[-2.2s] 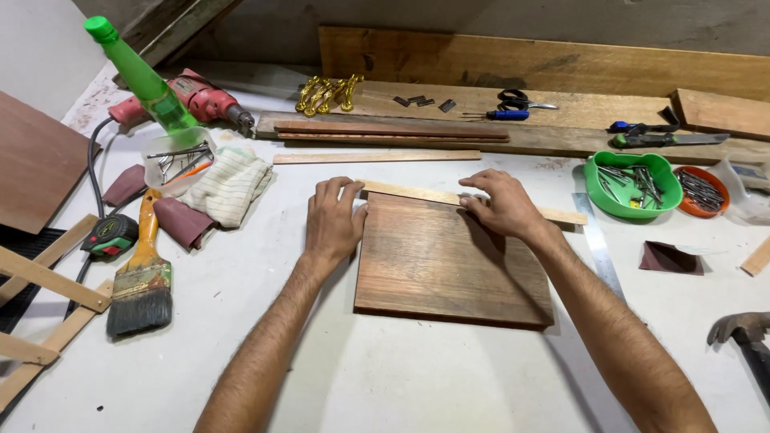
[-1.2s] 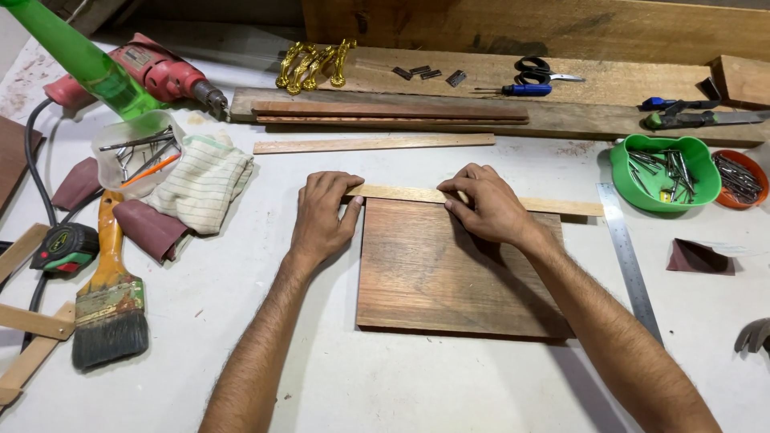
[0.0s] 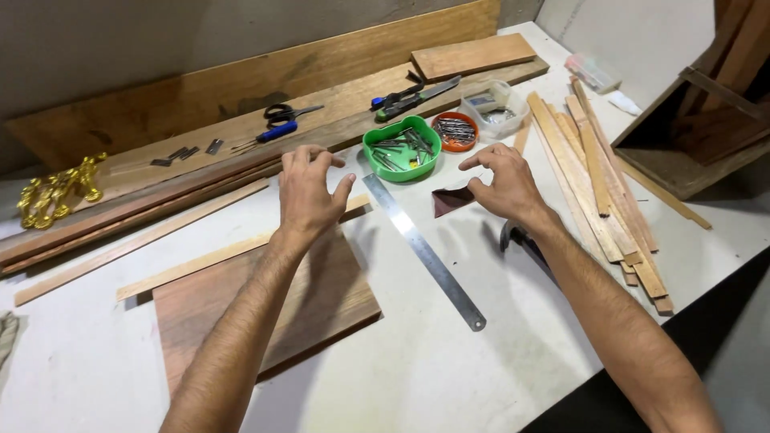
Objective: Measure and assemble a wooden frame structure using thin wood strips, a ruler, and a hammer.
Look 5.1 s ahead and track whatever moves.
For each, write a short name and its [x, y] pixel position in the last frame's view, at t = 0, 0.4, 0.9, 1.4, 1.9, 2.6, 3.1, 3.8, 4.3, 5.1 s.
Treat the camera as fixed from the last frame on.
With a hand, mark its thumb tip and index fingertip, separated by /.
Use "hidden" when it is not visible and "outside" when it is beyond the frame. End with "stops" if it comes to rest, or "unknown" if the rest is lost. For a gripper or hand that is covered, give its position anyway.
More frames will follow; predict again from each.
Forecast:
claw hammer with black handle: [535, 255] [535, 255] [535, 255] [535, 255] [535, 255] [535, 255] [556, 282] [457, 225] [306, 290] [313, 312]
small metal nail: hidden hidden hidden hidden [461, 129] [515, 148] [497, 176] [304, 200] [79, 298] hidden
left hand: [351, 177]/[338, 166] [425, 147]/[414, 136] [425, 137]/[422, 130] [423, 139]/[421, 130] [426, 137]/[431, 126] [516, 150]/[507, 140] [502, 179]/[499, 175] [310, 205]/[305, 202] [82, 298]/[77, 297] [95, 305]/[97, 303]
right hand: [475, 180]/[465, 170] [477, 145]/[477, 140] [461, 145]/[468, 138] [450, 143]/[468, 131] [465, 126]/[464, 132] [521, 149]/[520, 154] [523, 258]/[542, 249] [402, 211]/[415, 203] [255, 329]/[247, 307] [227, 265]/[223, 254]

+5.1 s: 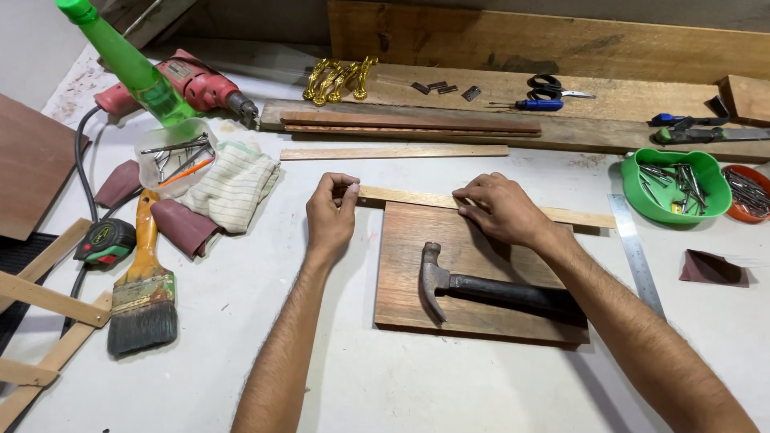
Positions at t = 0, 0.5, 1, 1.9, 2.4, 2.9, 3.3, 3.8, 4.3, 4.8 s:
thin pale wood strip: [484, 206] [486, 209] [486, 212] [494, 214] stops
claw hammer with black handle: [499, 292] [499, 292] [499, 292] [499, 292] [500, 289] [488, 246] [491, 243] [495, 246] [494, 248] [493, 239]
small metal nail: hidden hidden hidden hidden hidden hidden [367, 180] [407, 195] [408, 202] [411, 204]
left hand: [355, 187]/[355, 186] [363, 194]/[360, 193] [359, 193]/[357, 192] [353, 192]/[351, 191] [338, 184]/[338, 189] [343, 177]/[339, 177] [370, 179]/[366, 175] [406, 199]/[406, 197] [407, 206]/[407, 202] [410, 206]/[409, 202]
right hand: [461, 211]/[457, 198] [461, 215]/[457, 203] [462, 216]/[457, 203] [468, 219]/[461, 206] [484, 318]/[489, 286] [471, 254]/[465, 236] [466, 225]/[454, 203] [466, 227]/[457, 204] [467, 229]/[458, 207] [466, 218]/[456, 196]

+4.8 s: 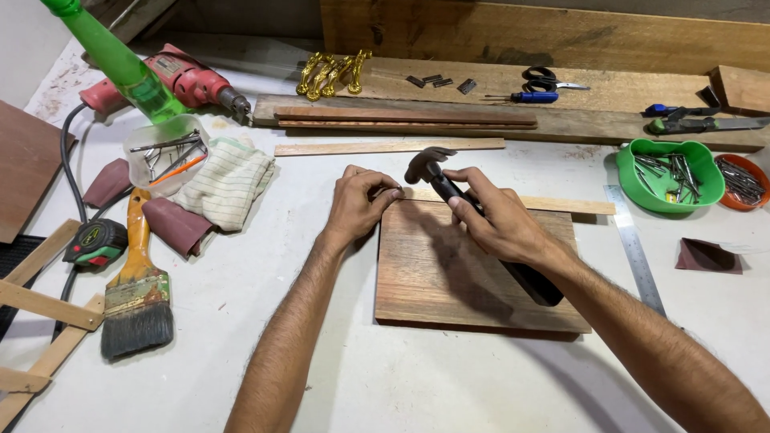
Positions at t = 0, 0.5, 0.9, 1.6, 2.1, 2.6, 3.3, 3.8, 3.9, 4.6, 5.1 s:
thin pale wood strip: [491, 200] [491, 200] [491, 200] [491, 200] [491, 200] [491, 200] [491, 200] [491, 200] [491, 200] [491, 200] [474, 196]
claw hammer with black handle: [484, 225] [474, 222] [475, 229] [476, 231] [474, 224] [485, 234] [639, 280] [730, 373] [734, 374] [756, 370] [756, 370]
left hand: [399, 193]/[398, 190] [401, 196]/[397, 192] [400, 193]/[399, 188] [401, 194]/[400, 189] [400, 196]/[398, 192] [397, 197]/[397, 190] [589, 250]/[585, 204] [713, 348]/[738, 310] [718, 350]/[748, 310] [578, 296]/[585, 255] [436, 342]/[428, 271]
right hand: [455, 204]/[445, 182] [442, 200]/[434, 176] [446, 206]/[436, 185] [445, 205]/[434, 189] [445, 198]/[434, 173] [455, 211]/[444, 190] [638, 289]/[643, 270] [761, 375]/outside [762, 376]/outside [600, 259]/[613, 232] [449, 222]/[457, 167]

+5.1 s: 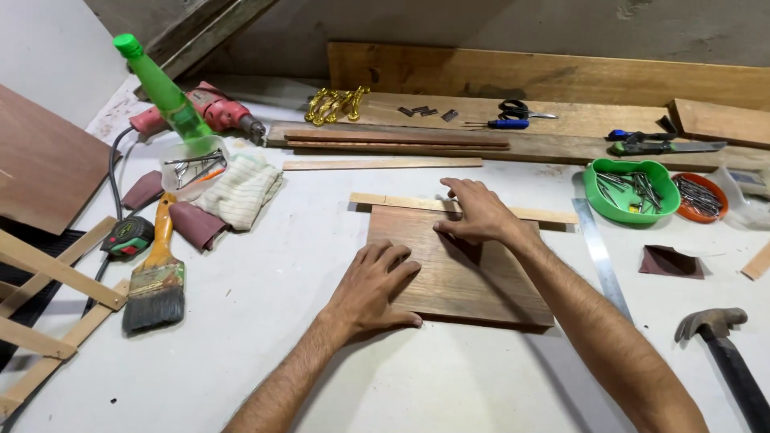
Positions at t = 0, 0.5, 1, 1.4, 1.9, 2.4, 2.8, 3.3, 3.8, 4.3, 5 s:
thin pale wood strip: [461, 207] [467, 210] [510, 248] [511, 265] [510, 270] [510, 270] [510, 270] [510, 270] [510, 270] [510, 270] [509, 261]
thin pinkish-pale wood strip: [383, 164] [383, 164] [383, 164] [383, 164] [385, 163] [383, 167] [366, 137] [519, 174] [588, 251] [606, 238] [606, 238]
left hand: [421, 331]/[416, 268] [407, 315]/[399, 264] [396, 275]/[377, 265] [381, 242]/[383, 228] [364, 181]/[363, 165] [349, 160]/[356, 155] [329, 130]/[334, 126] [502, 165]/[514, 134] [562, 243]/[578, 214] [462, 221]/[463, 196] [419, 221]/[390, 209]
right hand: [438, 229]/[446, 182] [440, 225]/[457, 191] [478, 243]/[505, 240] [491, 243]/[511, 253] [423, 174]/[430, 168] [413, 161]/[415, 156] [404, 147]/[403, 141] [527, 186]/[533, 180] [598, 242]/[613, 225] [523, 240]/[537, 232] [490, 257]/[516, 241]

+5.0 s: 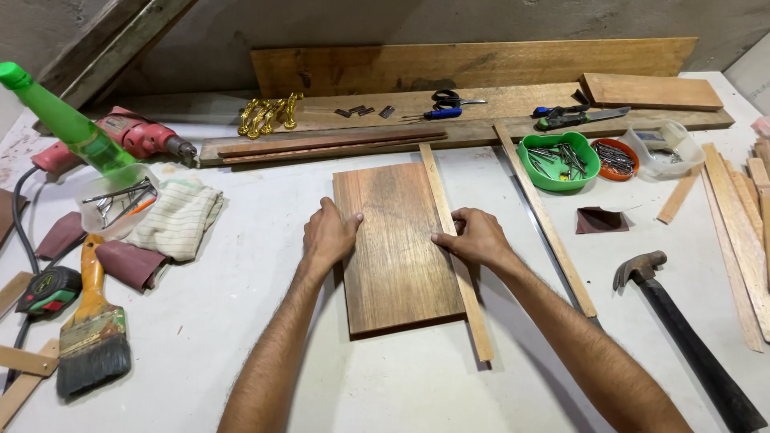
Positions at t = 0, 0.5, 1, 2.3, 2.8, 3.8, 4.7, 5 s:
rectangular wooden board: [396, 245] [396, 237] [392, 232] [392, 232] [389, 228] [401, 219] [409, 228] [409, 228]
thin pale wood strip: [452, 241] [452, 235] [450, 236] [450, 236] [445, 229] [452, 222] [460, 231] [460, 231]
thin pinkish-pale wood strip: [539, 210] [539, 210] [539, 210] [539, 210] [539, 210] [539, 210] [539, 210] [524, 216]
bunch of dark reddish wood strips: [333, 146] [333, 146] [331, 141] [266, 148] stops
left hand: [361, 216]/[330, 208] [358, 207]/[332, 201] [318, 150]/[332, 132] [308, 172]/[300, 154] [357, 231]/[327, 216] [367, 218]/[340, 208] [438, 223]/[422, 203] [517, 234]/[507, 212]
right hand: [433, 240]/[456, 221] [439, 222]/[459, 205] [404, 141]/[402, 119] [413, 149]/[419, 125] [444, 223]/[447, 218] [456, 216]/[456, 210] [513, 222]/[515, 214] [539, 249]/[556, 238]

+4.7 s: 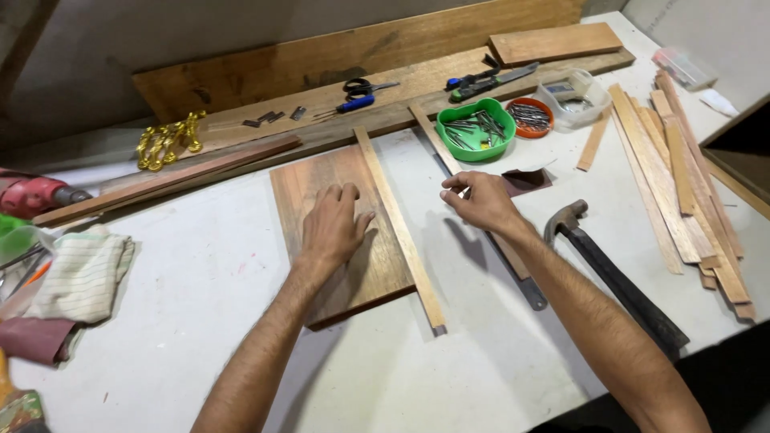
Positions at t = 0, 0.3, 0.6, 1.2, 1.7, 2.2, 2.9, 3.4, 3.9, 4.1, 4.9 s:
thin pinkish-pale wood strip: [467, 186] [460, 185] [461, 184] [352, 220] [363, 226] stops
steel ruler: [476, 214] [476, 214] [476, 214] [476, 214] [476, 214] [476, 214] [476, 214] [476, 214] [482, 215] [483, 216] [412, 192]
left hand: [371, 216]/[351, 199] [452, 207]/[438, 186] [466, 208]/[452, 186] [358, 213]/[339, 193] [362, 228]/[343, 191] [364, 232]/[345, 192] [364, 233]/[346, 192] [361, 223]/[338, 176] [449, 187]/[441, 156] [454, 203]/[446, 169] [412, 140]/[395, 156]
right hand: [445, 196]/[447, 186] [478, 215]/[493, 200] [481, 220]/[490, 210] [364, 250]/[377, 232] [358, 212]/[362, 194] [357, 211]/[357, 187] [356, 213]/[358, 190] [368, 198]/[369, 176] [478, 230]/[494, 210] [483, 237]/[497, 229] [408, 197]/[423, 193]

